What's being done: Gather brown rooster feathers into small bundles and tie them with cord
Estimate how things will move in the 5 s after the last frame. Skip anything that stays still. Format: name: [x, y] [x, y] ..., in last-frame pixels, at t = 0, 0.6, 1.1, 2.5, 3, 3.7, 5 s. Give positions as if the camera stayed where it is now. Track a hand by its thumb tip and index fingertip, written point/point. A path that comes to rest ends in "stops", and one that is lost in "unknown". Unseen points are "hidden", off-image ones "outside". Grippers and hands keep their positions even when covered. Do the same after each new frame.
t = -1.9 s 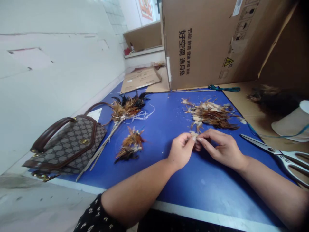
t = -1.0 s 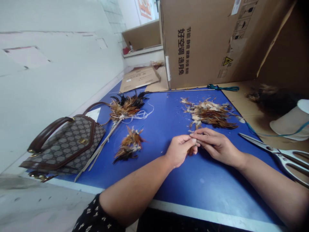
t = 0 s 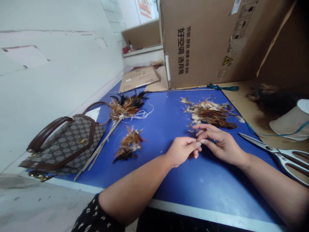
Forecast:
small brown feather bundle: [197, 146] [192, 143] [184, 135] [190, 136] stops
left hand: [203, 142]/[200, 150] [197, 136]/[196, 142] [186, 127]/[189, 132] [192, 132]/[194, 137] [192, 132]/[193, 138] [192, 133]/[196, 136] [194, 134]/[194, 140]
right hand: [202, 140]/[198, 144] [200, 142]/[191, 136] [201, 126]/[196, 124] [201, 139]/[196, 127] [214, 127]/[210, 122] [202, 135]/[199, 134] [198, 137]/[196, 137]

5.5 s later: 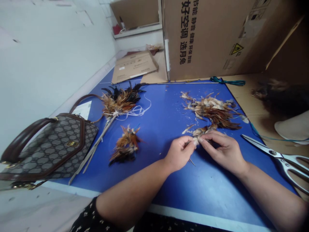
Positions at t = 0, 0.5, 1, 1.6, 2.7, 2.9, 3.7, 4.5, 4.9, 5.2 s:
small brown feather bundle: [195, 143] [192, 142] [196, 142] [194, 142] [196, 147] [195, 149] [186, 138] [189, 140] [185, 137] [187, 138]
left hand: [198, 141]/[198, 146] [196, 138]/[197, 142] [198, 141]/[202, 148] [197, 139]/[195, 146] [200, 144]/[198, 153] [201, 146]/[199, 154] [189, 133]/[192, 135] [191, 137]/[193, 138] [186, 132]/[188, 135] [189, 135]/[191, 137]
right hand: [201, 141]/[200, 141] [199, 141]/[194, 136] [197, 143]/[190, 133] [201, 142]/[196, 135] [203, 149]/[194, 142] [203, 147]/[194, 145] [193, 127]/[195, 131] [212, 135]/[210, 137] [229, 141]/[233, 144] [228, 138]/[229, 140]

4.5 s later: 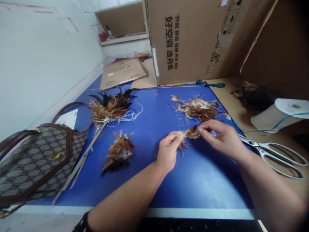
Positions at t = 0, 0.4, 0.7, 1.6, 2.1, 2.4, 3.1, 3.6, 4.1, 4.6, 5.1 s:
small brown feather bundle: [181, 139] [177, 137] [179, 137] [183, 140] [180, 138] [182, 140] [183, 139] [184, 142] [184, 144] [188, 147] [185, 147]
loose tuft of brown feathers: [192, 133] [192, 133] [192, 133] [192, 133] [197, 128] stops
left hand: [182, 135]/[185, 137] [178, 132]/[180, 134] [181, 134]/[183, 136] [185, 137]/[187, 142] [182, 135]/[185, 139] [185, 136]/[187, 140] [185, 136]/[188, 137] [186, 137]/[188, 139] [190, 139]/[190, 143] [190, 143]/[190, 148] [190, 140]/[191, 146]
right hand: [200, 132]/[199, 134] [216, 137]/[220, 139] [215, 133]/[216, 135] [198, 137]/[195, 134] [208, 126]/[206, 125] [200, 132]/[199, 132] [189, 140]/[188, 140] [191, 141]/[189, 140] [192, 141]/[189, 139] [193, 141]/[190, 141] [193, 142]/[185, 136]

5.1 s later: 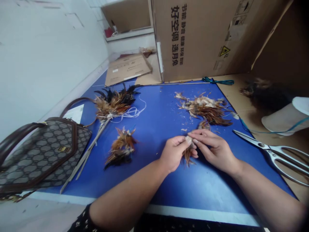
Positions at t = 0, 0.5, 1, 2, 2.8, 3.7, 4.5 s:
small brown feather bundle: [188, 146] [194, 157] [193, 146] [184, 137] [189, 138] [186, 141] [194, 143]
loose tuft of brown feathers: [203, 126] [203, 126] [203, 126] [202, 136] [203, 128] stops
left hand: [194, 140]/[194, 145] [203, 152]/[199, 158] [198, 143]/[197, 150] [186, 134]/[190, 136] [193, 137]/[195, 137] [190, 136]/[192, 136] [197, 141]/[200, 142]
right hand: [197, 141]/[188, 135] [200, 150]/[196, 151] [199, 140]/[196, 141] [206, 129]/[205, 128] [194, 136]/[194, 130] [192, 141]/[190, 136] [198, 135]/[195, 133]

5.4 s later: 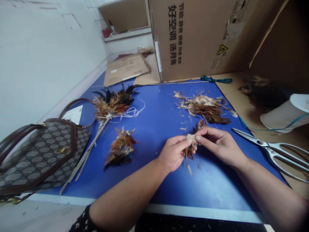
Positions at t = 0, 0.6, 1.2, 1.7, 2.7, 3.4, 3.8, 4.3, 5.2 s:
small brown feather bundle: [191, 143] [190, 143] [189, 143] [189, 144] [184, 137] [188, 140] [190, 141] [182, 137] [192, 147]
loose tuft of brown feathers: [200, 126] [200, 126] [200, 126] [200, 126] [202, 131] [198, 141] [198, 142] [197, 136] [198, 135]
left hand: [194, 139]/[197, 142] [194, 138]/[197, 139] [193, 139]/[194, 144] [193, 140]/[193, 147] [186, 132]/[189, 135] [191, 137]/[195, 141] [192, 138]/[194, 145] [185, 132]/[188, 137] [194, 142]/[194, 151]
right hand: [198, 139]/[195, 139] [200, 133]/[199, 133] [197, 139]/[190, 134] [197, 140]/[188, 135] [203, 131]/[203, 132] [197, 136]/[196, 139] [197, 137]/[196, 140] [192, 143]/[188, 142] [200, 144]/[189, 137]

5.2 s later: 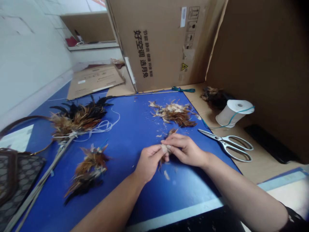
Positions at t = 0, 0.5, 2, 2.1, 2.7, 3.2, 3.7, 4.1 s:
small brown feather bundle: [164, 152] [161, 149] [167, 152] [169, 156] [168, 154] [168, 150] [170, 154] [166, 148]
teal cord: [225, 126] [215, 127] [210, 146] [210, 147] [209, 148] [177, 149] [175, 155] [207, 150]
left hand: [166, 148]/[167, 156] [164, 145]/[166, 150] [171, 153]/[170, 159] [172, 155]/[170, 161] [171, 151]/[169, 160] [169, 149]/[168, 157] [172, 158]/[171, 167] [165, 148]/[168, 157]
right hand: [170, 148]/[160, 144] [215, 127]/[217, 134] [173, 155]/[166, 144] [173, 156]/[166, 149] [171, 148]/[170, 149] [178, 151]/[180, 153] [175, 155]/[179, 160] [173, 153]/[176, 159]

